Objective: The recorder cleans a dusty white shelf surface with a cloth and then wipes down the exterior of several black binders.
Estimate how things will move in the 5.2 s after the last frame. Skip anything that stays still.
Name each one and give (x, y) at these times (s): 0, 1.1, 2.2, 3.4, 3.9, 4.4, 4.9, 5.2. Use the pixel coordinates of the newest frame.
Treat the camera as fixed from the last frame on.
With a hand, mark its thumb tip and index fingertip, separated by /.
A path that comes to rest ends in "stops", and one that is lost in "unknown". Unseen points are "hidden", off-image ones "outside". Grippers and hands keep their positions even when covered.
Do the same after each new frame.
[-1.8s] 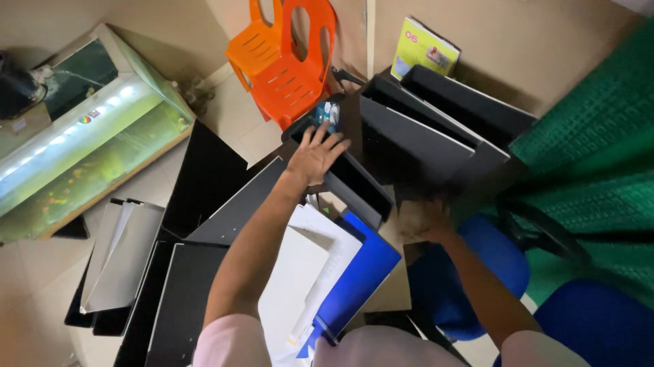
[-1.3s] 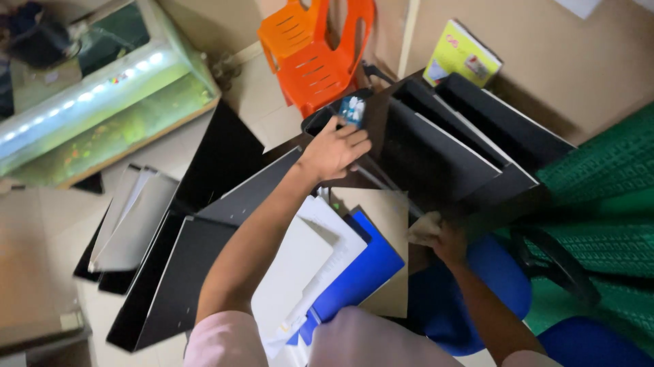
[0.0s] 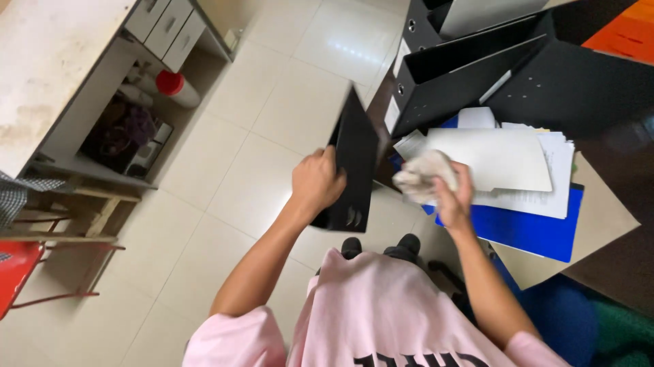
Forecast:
black lever-arch binder: (350, 163) (357, 149) (361, 149) (344, 154) (322, 147) (306, 148) (300, 133) (314, 151)
beige cleaning cloth: (424, 175) hidden (373, 131) (358, 156) (353, 182) (372, 175) (372, 173) (366, 155)
left hand: (339, 169)/(330, 162) (367, 150)/(358, 155) (368, 155)/(360, 159) (337, 148)/(337, 154) (310, 136)/(311, 150) (281, 134)/(285, 149) (260, 138)/(265, 155) (294, 156)/(290, 160)
right hand: (436, 179)/(441, 166) (373, 154)/(364, 149) (373, 139)/(369, 128) (367, 163)/(365, 150) (365, 192)/(364, 176) (377, 184)/(383, 170) (379, 181)/(386, 170) (378, 161)/(382, 150)

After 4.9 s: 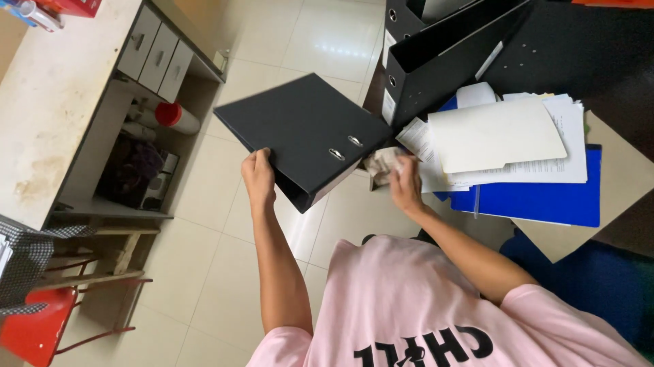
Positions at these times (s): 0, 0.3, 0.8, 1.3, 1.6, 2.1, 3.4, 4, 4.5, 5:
black lever-arch binder: (302, 138) (320, 152) (376, 209) (404, 217) (404, 190) (396, 139) (362, 140) (276, 164) (179, 203) (85, 186)
beige cleaning cloth: (382, 165) (373, 147) (362, 173) (360, 152) (377, 144) (405, 133) (406, 150) (393, 145) (321, 159) hidden
left hand: (264, 149)/(272, 164) (301, 161)/(297, 166) (361, 204)/(354, 198) (386, 217)/(389, 212) (389, 190)/(391, 185) (388, 144)/(389, 139) (338, 144)/(335, 145) (261, 176)/(261, 182) (174, 202)/(177, 208) (75, 178)/(82, 186)
right hand: (390, 172)/(395, 160) (385, 152)/(387, 140) (378, 183)/(365, 176) (376, 160)/(359, 148) (384, 157)/(373, 146) (415, 152)/(400, 142) (413, 160)/(416, 150) (373, 169)/(369, 150) (232, 253)/(199, 208) (138, 217)/(104, 182)

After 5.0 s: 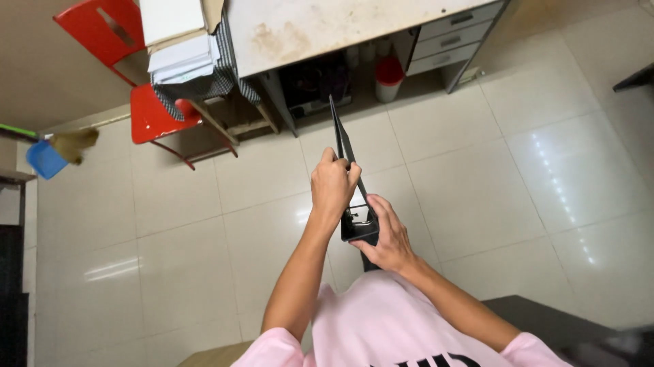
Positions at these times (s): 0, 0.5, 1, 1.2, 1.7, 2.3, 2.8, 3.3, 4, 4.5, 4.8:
black lever-arch binder: (350, 175) (342, 23) outside outside outside outside outside outside outside outside outside
left hand: (354, 163)/(347, 169) (341, 8)/(336, 20) outside outside outside outside outside outside outside outside outside
right hand: (352, 243)/(371, 196) (340, 92)/(372, 41) outside outside outside outside outside outside outside outside outside

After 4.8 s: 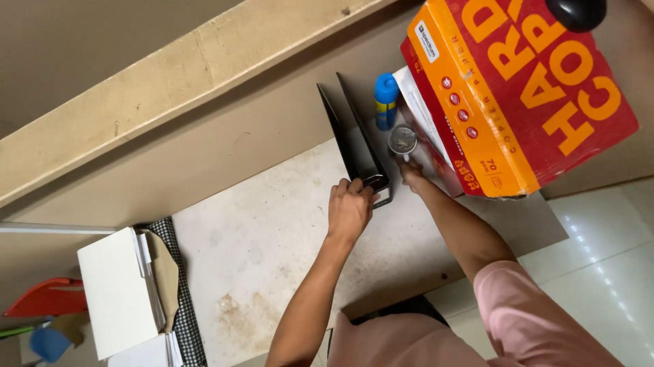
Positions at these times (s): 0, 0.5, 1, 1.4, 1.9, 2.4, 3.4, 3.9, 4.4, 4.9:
black lever-arch binder: (355, 145) (357, 144) (361, 147) (361, 145) (362, 143) (355, 140) (355, 137) (366, 139) (392, 117) (386, 125)
white mug: (403, 142) (410, 180) (479, 225) (518, 200) (541, 185) hidden hidden (539, 183) stops
blue spray can: (385, 101) (385, 101) (385, 101) (385, 101) (385, 101) (385, 101) (407, 166) (507, 211) (526, 192) (524, 194)
left hand: (375, 194)/(367, 196) (378, 195)/(370, 196) (382, 195)/(369, 199) (382, 195)/(370, 198) (382, 193)/(369, 199) (378, 194)/(369, 198) (374, 194)/(368, 196) (393, 186)/(385, 193) (412, 171)/(409, 173) (414, 181)/(403, 156)
right hand: (395, 151)/(395, 147) (401, 201)/(411, 200) (463, 237)/(472, 234) (496, 210)/(507, 215) (520, 196)/(526, 199) (404, 209)/(412, 202) (395, 177)/(412, 166) (478, 219)/(500, 207) (493, 198)/(527, 181) (485, 206)/(517, 206)

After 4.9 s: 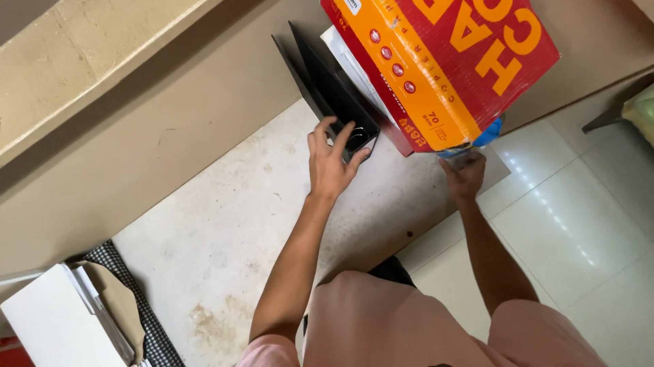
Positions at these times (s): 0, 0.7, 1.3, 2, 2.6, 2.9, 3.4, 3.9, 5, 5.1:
black lever-arch binder: (329, 94) (350, 93) (348, 84) (346, 77) stops
left hand: (368, 150)/(352, 124) (354, 121)/(333, 103) (355, 115)/(335, 107) (353, 179)/(345, 166) (413, 354)/(418, 330) outside outside outside outside outside
right hand: (441, 159)/(469, 154) (355, 160)/(384, 133) (357, 157)/(389, 133) (379, 196)/(394, 187) outside outside outside outside outside outside

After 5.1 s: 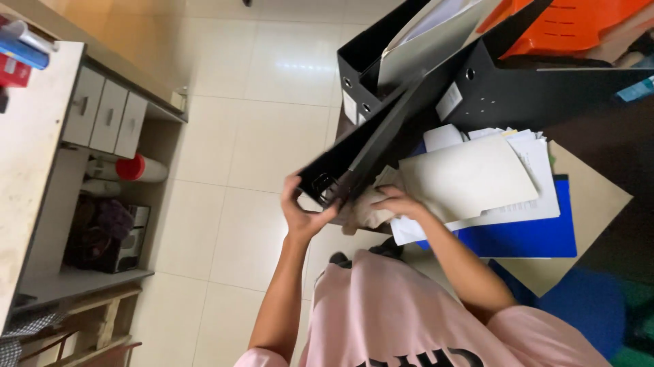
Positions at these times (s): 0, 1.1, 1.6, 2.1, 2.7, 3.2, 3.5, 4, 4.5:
black lever-arch binder: (363, 151) (380, 207) (360, 196) (338, 180) (315, 167) (300, 179) (295, 179) (316, 206) (337, 188)
beige cleaning cloth: (368, 209) (316, 184) (317, 192) (324, 185) (298, 228) (347, 212) (348, 245) (374, 247) (424, 174)
left hand: (338, 201)/(302, 176) (273, 243)/(269, 220) (255, 250)/(248, 223) (223, 255)/(220, 224) (201, 259)/(207, 235) (193, 269)/(206, 237) (195, 272)/(204, 242) (186, 256)/(214, 224) (254, 230)/(266, 223)
right hand: (373, 206)/(377, 189) (285, 226)/(294, 188) (298, 234)/(297, 206) (302, 225)/(306, 190) (299, 272)/(284, 246) (325, 244)/(330, 219) (337, 267)/(345, 248) (355, 273)/(360, 259) (431, 187)/(417, 173)

